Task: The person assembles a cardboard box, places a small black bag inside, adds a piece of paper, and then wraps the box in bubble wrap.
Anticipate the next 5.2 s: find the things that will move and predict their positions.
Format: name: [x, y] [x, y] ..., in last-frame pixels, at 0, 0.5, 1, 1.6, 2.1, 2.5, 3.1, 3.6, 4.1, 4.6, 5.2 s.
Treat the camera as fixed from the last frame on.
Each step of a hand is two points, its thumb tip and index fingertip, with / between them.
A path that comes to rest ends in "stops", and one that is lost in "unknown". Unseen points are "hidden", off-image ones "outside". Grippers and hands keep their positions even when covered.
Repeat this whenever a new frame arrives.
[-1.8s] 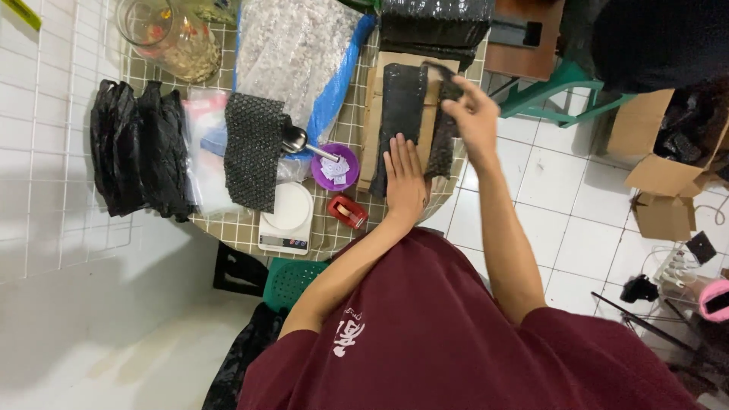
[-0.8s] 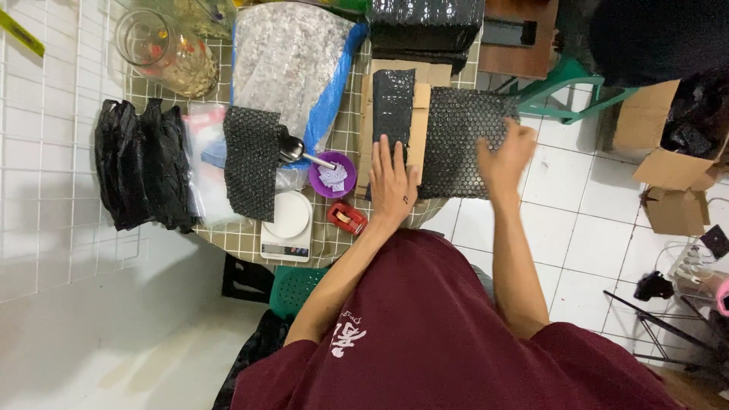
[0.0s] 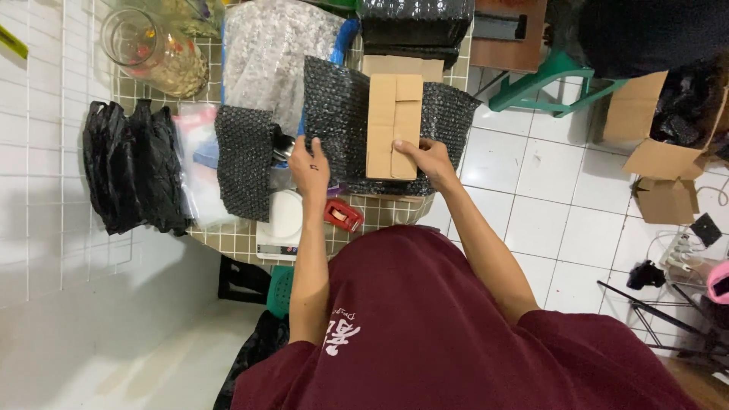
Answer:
small brown cardboard box: [394, 126] [394, 129] [414, 117] hidden hidden hidden hidden hidden [393, 131] stops
large black bubble wrap sheet: [385, 129] [373, 130] [406, 131] [407, 130] [411, 132] [413, 127] [398, 122] [414, 125] [376, 135] [357, 136] [357, 136]
left hand: [314, 139]/[306, 137] [307, 135]/[292, 132] [416, 155]/[409, 127] [409, 175]/[417, 149] [414, 172]/[421, 146] [424, 197]/[424, 145] [428, 198]/[410, 171] [446, 195]/[419, 145] [305, 156]/[301, 143] [378, 146]/[367, 141] [371, 148]/[364, 140]
right hand: [391, 142]/[408, 145] [388, 145]/[406, 148] [402, 146]/[409, 147] [418, 91]/[424, 96] [460, 137]/[461, 142] [448, 124]/[454, 105] [385, 133]/[388, 103] [504, 144]/[520, 123] [403, 135]/[416, 131] stops

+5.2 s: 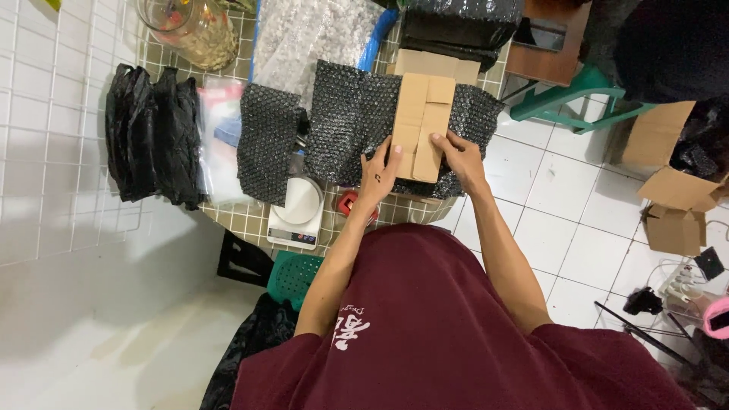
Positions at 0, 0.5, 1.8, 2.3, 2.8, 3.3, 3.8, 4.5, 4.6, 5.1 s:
small black bubble wrap strip: [268, 143] [268, 143] [268, 143] [273, 133] [271, 143] [322, 97] [441, 161] [444, 211] [440, 217] [422, 228]
small black bubble wrap strip: hidden hidden hidden hidden hidden [313, 121] [328, 110] [284, 113] stops
left hand: [401, 144]/[392, 135] [402, 145]/[394, 132] [393, 147]/[388, 137] [268, 122]/[230, 108] [255, 121]/[248, 120] [290, 103]/[294, 92] [302, 75]/[303, 70] [465, 139]/[435, 88] [452, 146]/[428, 99] [447, 152]/[443, 98]
right hand: [431, 134]/[445, 130] [438, 133]/[449, 129] [423, 135]/[438, 138] [449, 123]/[460, 116] [372, 122]/[377, 109] [336, 120]/[346, 102] [449, 150]/[472, 170] [448, 217]/[448, 211] [443, 223]/[441, 216] [432, 222]/[432, 231]

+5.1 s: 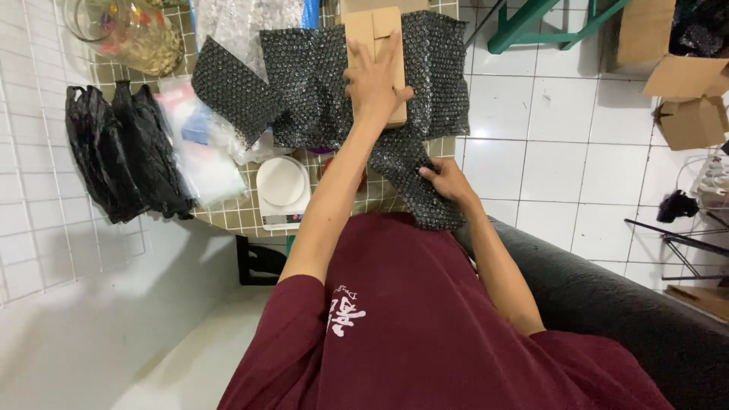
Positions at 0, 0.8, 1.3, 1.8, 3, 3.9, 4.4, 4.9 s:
small black bubble wrap strip: [412, 177] [399, 174] [393, 169] [390, 169] [383, 139] [384, 107] [378, 99] [375, 99]
left hand: [415, 89]/[392, 29] [410, 68]/[393, 29] [410, 71]/[392, 31] [412, 82]/[393, 37] [425, 93]/[396, 33] [377, 133]/[371, 99] [351, 111]/[350, 116] [360, 125]/[354, 127]
right hand: [420, 168]/[423, 177] [408, 158]/[405, 158] [400, 139]/[403, 149] [397, 137]/[405, 150] [407, 125]/[410, 124] [398, 100]/[394, 82] [395, 97]/[407, 74] [393, 70]/[404, 63]

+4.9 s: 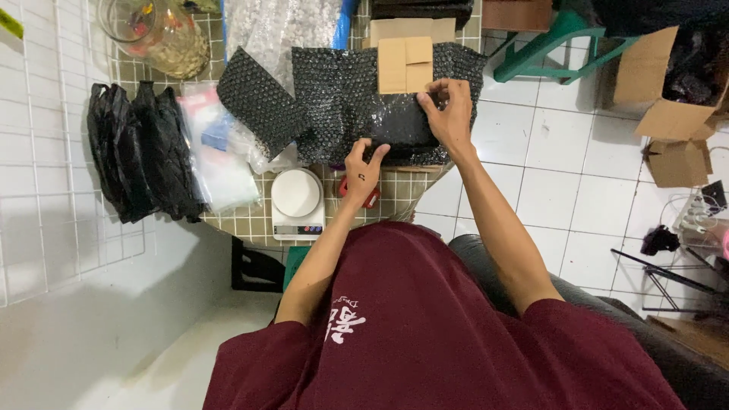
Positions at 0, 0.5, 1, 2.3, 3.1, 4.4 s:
small brown cardboard box: [406, 82] [407, 82] [404, 86] [404, 88] [404, 75] [413, 58]
small black bubble wrap strip: [402, 120] [404, 118] [403, 121] [414, 129] hidden [431, 89]
small black bubble wrap strip: [261, 100] [261, 100] [261, 100] [261, 100] [263, 104] outside
left hand: [383, 142]/[374, 143] [388, 123]/[375, 115] [382, 114]/[373, 112] [408, 111]/[396, 92] [436, 87]/[408, 87] [439, 81]/[397, 56]
right hand: [421, 93]/[431, 88] [421, 88]/[436, 70] [421, 92]/[434, 77] [406, 60]/[406, 43] [279, 105]/[293, 66] outside

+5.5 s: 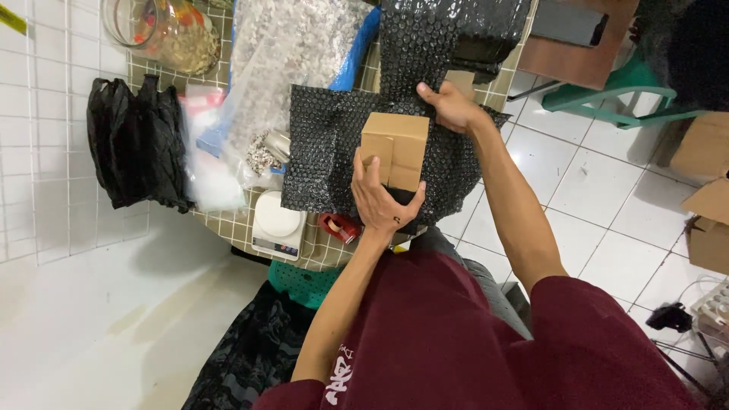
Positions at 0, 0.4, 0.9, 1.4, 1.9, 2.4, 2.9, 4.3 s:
small brown cardboard box: [393, 155] [398, 143] [398, 147] [397, 144] [401, 140] [399, 140] [399, 136] [399, 153]
small black bubble wrap strip: [402, 197] [408, 181] [405, 187] [404, 184] [409, 176] stops
small black bubble wrap strip: [415, 57] [412, 59] [418, 54] [412, 60] [408, 66] [410, 66] [410, 64] [378, 141]
left hand: [424, 181]/[375, 155] [426, 166]/[381, 132] [426, 174]/[382, 142] [425, 170]/[382, 138] [427, 164]/[387, 131] [427, 164]/[386, 130] [426, 161]/[386, 127] [443, 171]/[382, 141]
right hand: [419, 83]/[432, 103] [416, 93]/[420, 81] [430, 99]/[412, 104] [421, 109]/[406, 122] [412, 93]/[407, 104] [412, 95]/[412, 82] [413, 98]/[417, 89] [410, 143]/[391, 131]

